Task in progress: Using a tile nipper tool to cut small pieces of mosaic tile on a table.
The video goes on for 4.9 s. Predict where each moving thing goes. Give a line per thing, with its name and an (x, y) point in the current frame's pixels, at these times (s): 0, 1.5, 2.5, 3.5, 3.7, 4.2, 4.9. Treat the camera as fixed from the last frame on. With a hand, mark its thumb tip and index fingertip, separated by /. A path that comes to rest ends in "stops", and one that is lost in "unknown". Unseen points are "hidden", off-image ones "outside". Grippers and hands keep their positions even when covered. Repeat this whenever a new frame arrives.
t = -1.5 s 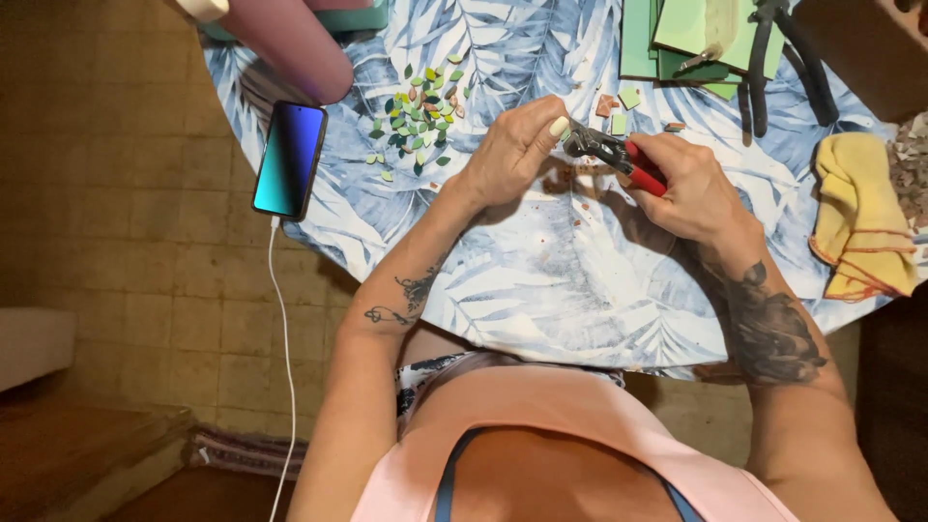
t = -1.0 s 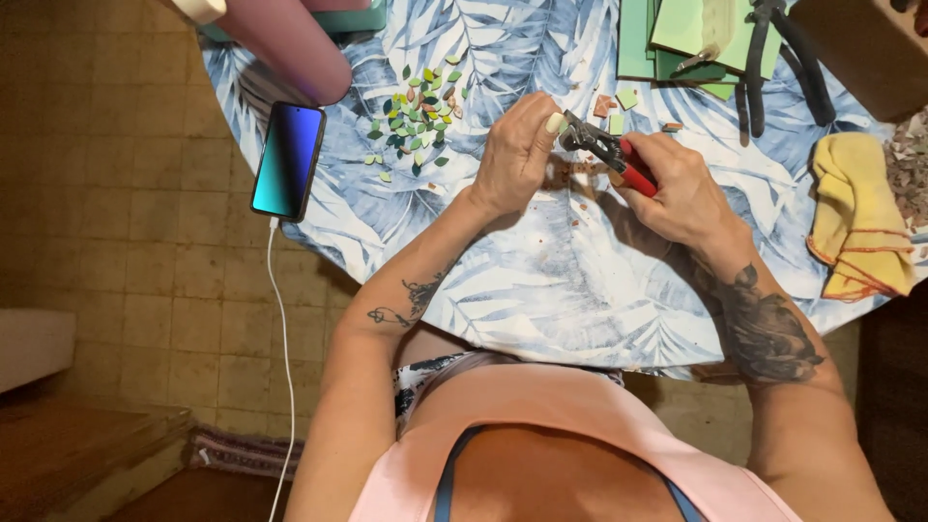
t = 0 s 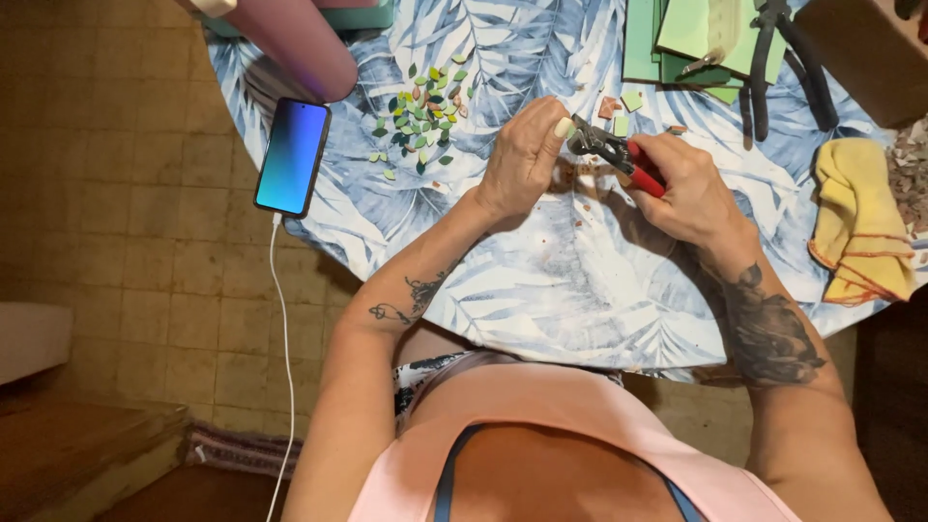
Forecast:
red-handled tile nipper: (618, 154) (619, 157) (617, 156) (619, 159) (621, 152) (642, 136) (616, 162)
right hand: (636, 193)/(630, 147) (637, 195)/(628, 148) (634, 194)/(625, 146) (634, 187)/(631, 157) (637, 188)/(632, 149) (648, 172)/(646, 136) (631, 200)/(624, 152)

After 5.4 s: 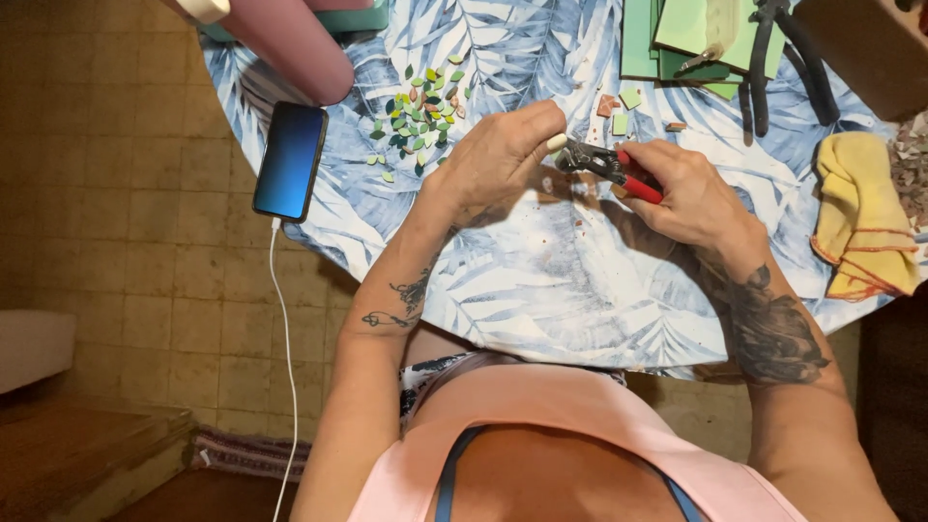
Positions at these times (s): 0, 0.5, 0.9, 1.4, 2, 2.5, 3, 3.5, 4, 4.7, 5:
red-handled tile nipper: (610, 167) (612, 171) (618, 160) stops
small green leaf-shaped tile piece: (563, 151) (563, 153) (569, 141) (571, 132) stops
right hand: (625, 205)/(618, 152) (631, 204)/(620, 159) (634, 198)/(625, 151) (638, 194)/(630, 146) (638, 183)/(636, 147) (635, 192)/(633, 140) (638, 191)/(633, 141) (639, 192)/(632, 144) (637, 191)/(630, 152) (639, 192)/(634, 144) (639, 191)/(635, 154)

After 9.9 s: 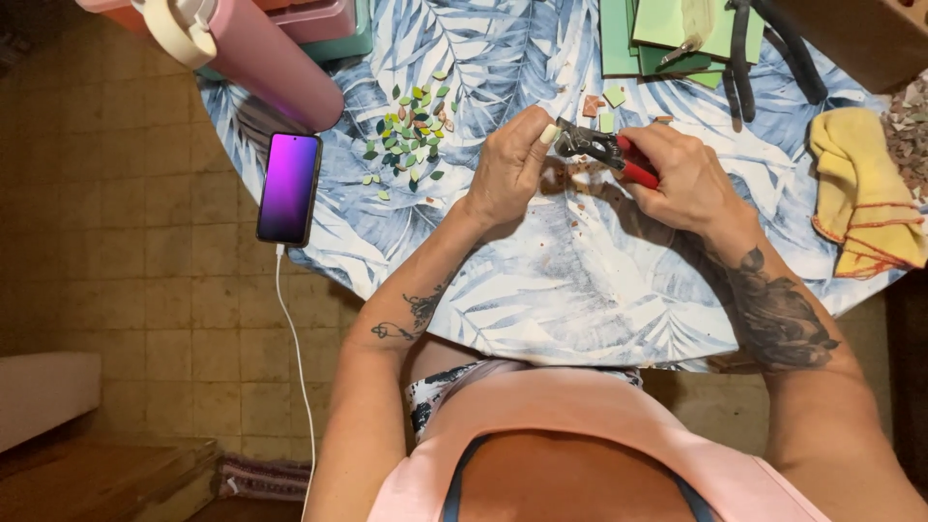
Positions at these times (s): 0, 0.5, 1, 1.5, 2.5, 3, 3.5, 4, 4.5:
red-handled tile nipper: (609, 151) (610, 154) (622, 142) (638, 131) (678, 98) (685, 98) (692, 90) (723, 98) (927, 125)
left hand: (547, 129)/(547, 152) (552, 133)/(551, 154) (545, 126)/(553, 147) (522, 126)/(556, 148) (355, 183)/(364, 190) (320, 168)/(312, 172) (382, 204)/(374, 180) (538, 136)/(550, 116) (623, 115)/(625, 101)
right hand: (630, 185)/(618, 139) (634, 188)/(623, 147) (631, 175)/(627, 148) (634, 164)/(634, 139) (660, 123)/(660, 127) (664, 118)/(662, 123) (667, 123)/(663, 125) (698, 126)/(685, 128) (855, 138)/(840, 118)

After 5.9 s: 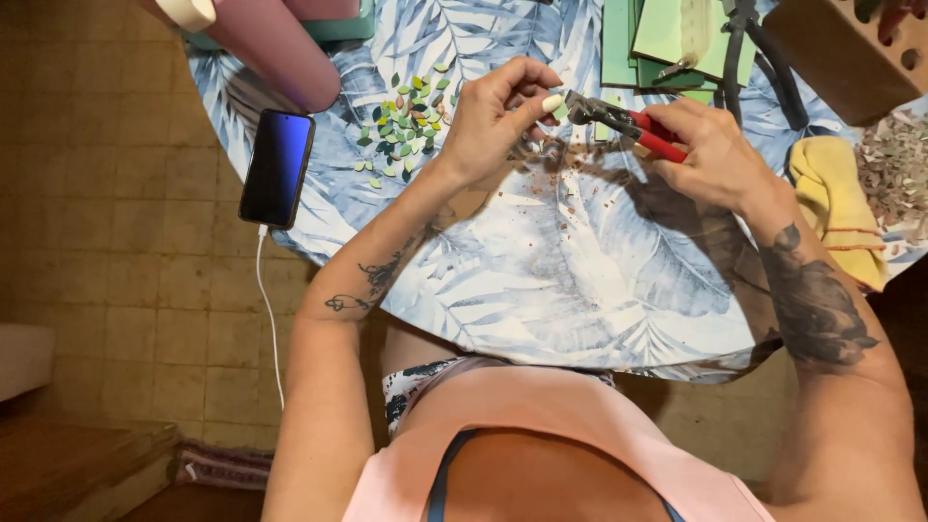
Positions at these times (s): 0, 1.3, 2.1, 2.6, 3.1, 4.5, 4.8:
red-handled tile nipper: (624, 123) (614, 137) (610, 139) (604, 139) (607, 143) (613, 151) (611, 151)
left hand: (557, 99)/(558, 88) (553, 106)/(556, 107) (538, 91)/(539, 111) (547, 108)/(539, 127) (548, 115)/(546, 133) (555, 123)/(546, 141) (552, 119)/(546, 141)
right hand: (656, 156)/(645, 123) (637, 172)/(634, 129) (639, 170)/(630, 141) (625, 174)/(623, 128) (627, 175)/(623, 142) (632, 184)/(625, 147) (636, 173)/(629, 165)

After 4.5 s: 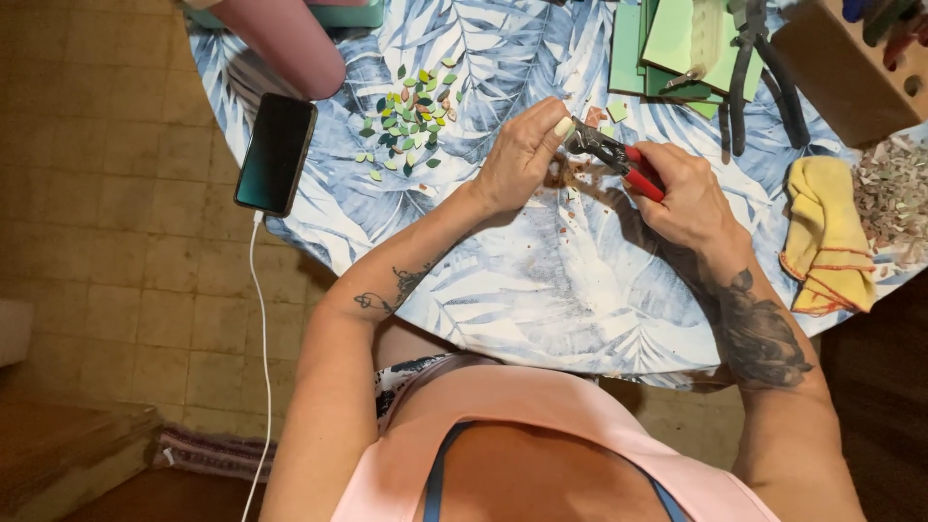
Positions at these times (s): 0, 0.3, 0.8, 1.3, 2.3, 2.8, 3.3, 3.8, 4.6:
red-handled tile nipper: (619, 155) (617, 154) (612, 156) (614, 157) (607, 166) (611, 165) (606, 158) (608, 165) (593, 180)
small light green tile piece: (571, 128) (569, 125) (564, 133) (563, 134) (560, 147) (561, 145) (555, 136) (549, 151) (542, 170)
left hand: (566, 123)/(555, 141) (563, 119)/(555, 141) (553, 126)/(544, 143) (555, 129)/(560, 139) (555, 143)/(547, 151) (555, 138)/(557, 153) (546, 131)/(545, 146) (539, 145)/(546, 153) (543, 157)/(541, 160)
right hand: (636, 189)/(631, 152) (641, 179)/(634, 170) (630, 190)/(630, 141) (629, 192)/(630, 147) (632, 205)/(626, 152) (625, 199)/(624, 156) (621, 195)/(623, 148) (625, 201)/(623, 151) (620, 219)/(609, 165)

